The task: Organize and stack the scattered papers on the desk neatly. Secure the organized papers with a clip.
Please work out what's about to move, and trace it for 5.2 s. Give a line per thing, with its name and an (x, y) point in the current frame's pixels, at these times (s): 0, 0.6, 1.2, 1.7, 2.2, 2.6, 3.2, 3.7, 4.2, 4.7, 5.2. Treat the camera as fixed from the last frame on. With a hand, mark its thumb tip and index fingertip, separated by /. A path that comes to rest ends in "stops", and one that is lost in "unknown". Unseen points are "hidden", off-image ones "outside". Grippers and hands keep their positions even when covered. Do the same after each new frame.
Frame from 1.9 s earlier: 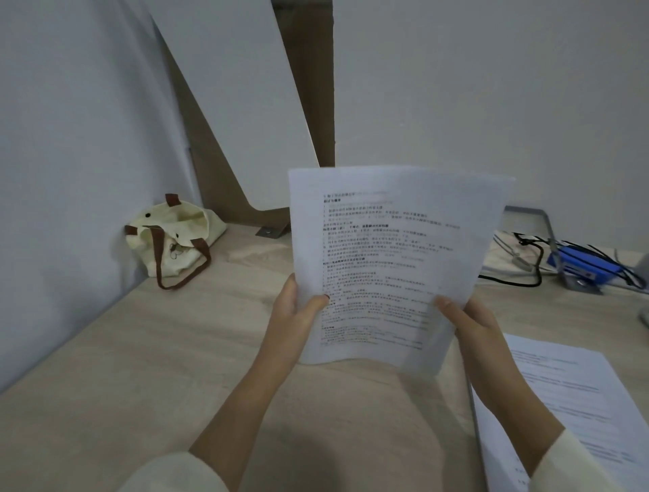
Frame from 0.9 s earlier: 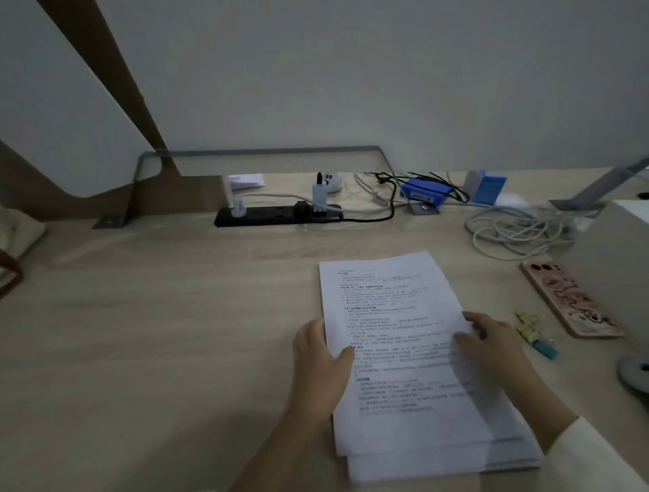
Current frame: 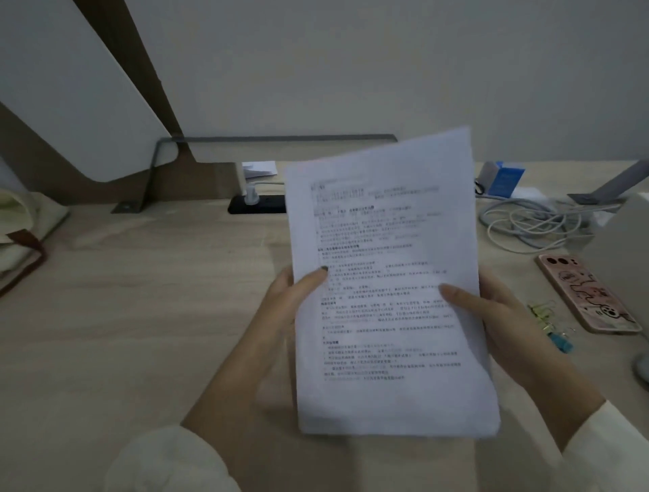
stack of printed papers: (387, 294) (383, 238) (387, 255) (382, 254) (371, 225) (350, 287) (349, 294) (340, 275) (347, 235) (364, 257) (371, 325)
left hand: (334, 269)/(330, 255) (307, 261)/(306, 230) (447, 148)/(414, 99) (448, 159)/(464, 99) (367, 92)/(345, 118) (236, 264)/(241, 252) (246, 292)/(255, 283) (263, 265)/(270, 258) (252, 205)/(252, 178) (268, 257)/(280, 248) (296, 269)/(299, 284)
right hand: (441, 289)/(429, 256) (435, 257)/(418, 238) (421, 265)/(407, 254) (417, 275)/(408, 257) (443, 288)/(436, 283) (440, 282)/(421, 259) (419, 290)/(404, 285) (387, 308)/(382, 284) (415, 255)/(402, 233) (426, 278)/(406, 260) (435, 316)/(418, 304)

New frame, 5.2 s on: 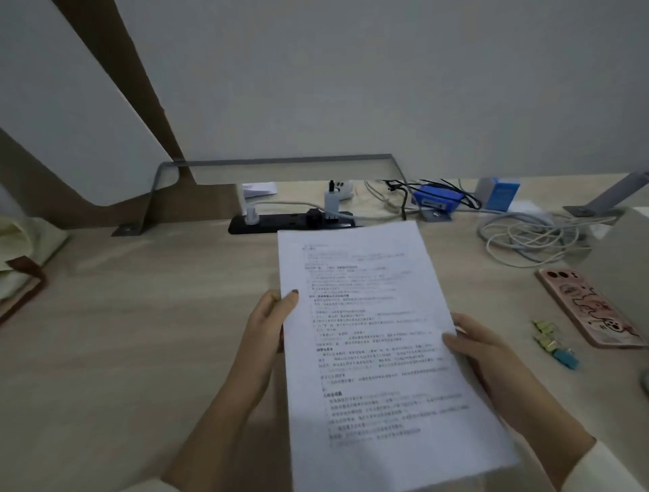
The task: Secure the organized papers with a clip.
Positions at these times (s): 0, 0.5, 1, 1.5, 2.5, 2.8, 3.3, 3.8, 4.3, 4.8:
stack of printed papers: (375, 345) (387, 382) (350, 382) (320, 390) (334, 379) (334, 379) (334, 379) (334, 379) (335, 369) (337, 366)
yellow binder clip: (545, 327) (549, 337) hidden hidden (282, 314) (275, 302) (266, 306) (272, 314) stops
blue binder clip: (565, 358) (561, 354) hidden hidden hidden (368, 329) hidden hidden hidden hidden
left hand: (300, 293)/(303, 308) (329, 314)/(333, 311) (296, 312)/(298, 311) (246, 328)/(235, 323) (280, 309)/(290, 321) (272, 300)/(274, 311) (249, 297)/(245, 277) (262, 316)/(255, 297) (251, 303)/(248, 300) (241, 304)/(241, 308)
right hand: (440, 338)/(423, 325) (532, 340)/(532, 323) (469, 321)/(469, 303) (386, 312)/(379, 295) (283, 299)/(264, 284) (273, 286)/(265, 279) (266, 295)/(259, 291) (271, 304)/(267, 303) (272, 306)/(266, 305) (270, 302)/(267, 297)

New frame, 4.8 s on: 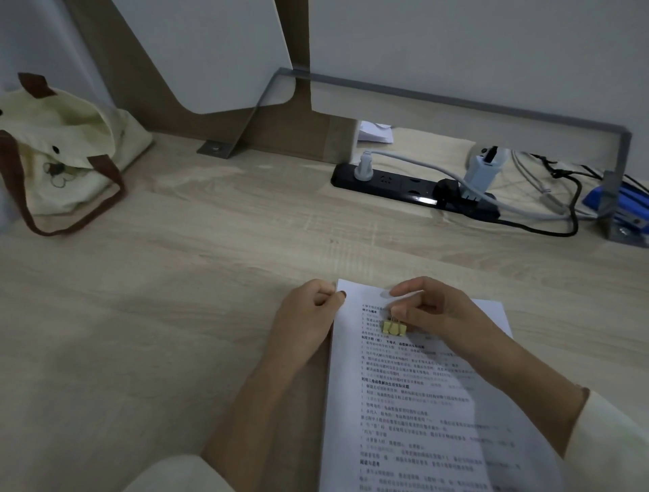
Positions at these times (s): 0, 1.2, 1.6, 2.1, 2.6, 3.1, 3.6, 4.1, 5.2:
stack of printed papers: (434, 396) (436, 392) (436, 391) (437, 394) (437, 394) (440, 390) (441, 389) (438, 393) (415, 416)
yellow binder clip: (394, 328) (354, 288) (355, 289) (352, 287) (356, 276) (357, 268) (361, 280) (359, 283) (364, 297)
left hand: (344, 292)/(345, 299) (347, 290)/(350, 296) (347, 288)/(352, 293) (347, 287)/(350, 292) (346, 288)/(354, 293) (348, 289)/(355, 295) (347, 288)/(354, 294) (348, 288)/(350, 293) (476, 393)/(444, 327)
right hand: (392, 309)/(387, 299) (358, 277)/(349, 269) (355, 278)/(352, 282) (352, 282)/(352, 279) (357, 278)/(369, 272) (360, 266)/(366, 262) (363, 276)/(366, 274) (359, 273)/(354, 277) (615, 413)/(619, 434)

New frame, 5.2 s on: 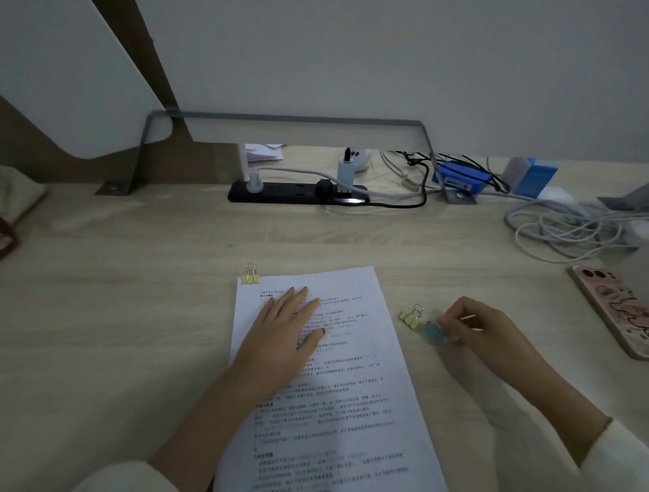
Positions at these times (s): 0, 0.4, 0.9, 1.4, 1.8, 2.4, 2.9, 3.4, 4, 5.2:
stack of printed papers: (322, 380) (322, 380) (322, 380) (322, 380) (331, 359) (326, 353) (324, 352) (321, 372) stops
blue binder clip: (434, 331) (361, 319) (313, 286) (297, 264) (298, 267) (305, 268) (304, 269) (298, 274) stops
yellow binder clip: (410, 320) (410, 320) (410, 320) (410, 320) (410, 320) (410, 320) (410, 320) (410, 320) (413, 317) (362, 287)
left hand: (334, 326)/(322, 291) (374, 323)/(377, 327) (316, 287)/(321, 293) (293, 280)/(285, 258) (295, 279)/(289, 278) (289, 272)/(289, 274) (289, 270)/(288, 274) (289, 260)/(294, 251) (360, 282)/(338, 269) (366, 289)/(362, 291)
right hand: (435, 316)/(441, 330) (367, 311)/(368, 316) (315, 270)/(301, 275) (297, 257)/(294, 256) (290, 256)/(290, 260) (299, 256)/(295, 260) (296, 256)/(295, 263) (379, 248)/(368, 253) (420, 304)/(424, 312) (359, 274)/(354, 275)

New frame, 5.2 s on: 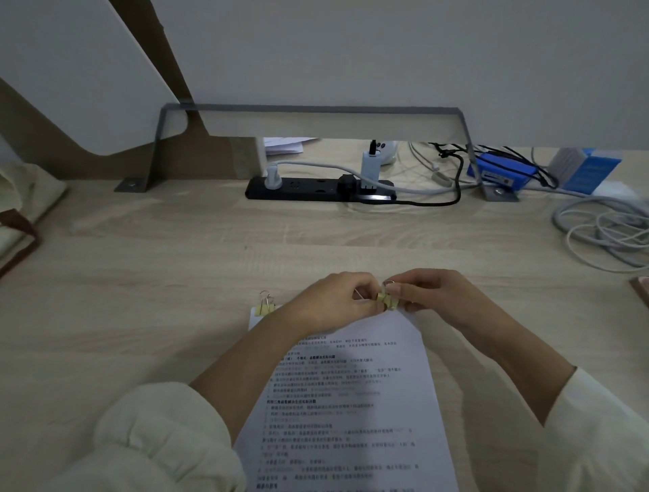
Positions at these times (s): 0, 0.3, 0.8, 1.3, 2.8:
stack of printed papers: (340, 411) (341, 407) (339, 406) (337, 406) (170, 350)
yellow binder clip: (388, 300) (385, 290) (377, 296) (384, 297) (217, 255)
left hand: (392, 303)/(388, 304) (377, 302)/(377, 289) (367, 300)/(360, 283) (361, 296)/(353, 279) (120, 389)/(126, 351)
right hand: (385, 285)/(379, 286) (382, 273)/(377, 274) (370, 278)/(369, 288) (377, 279)/(379, 294) (217, 341)/(215, 307)

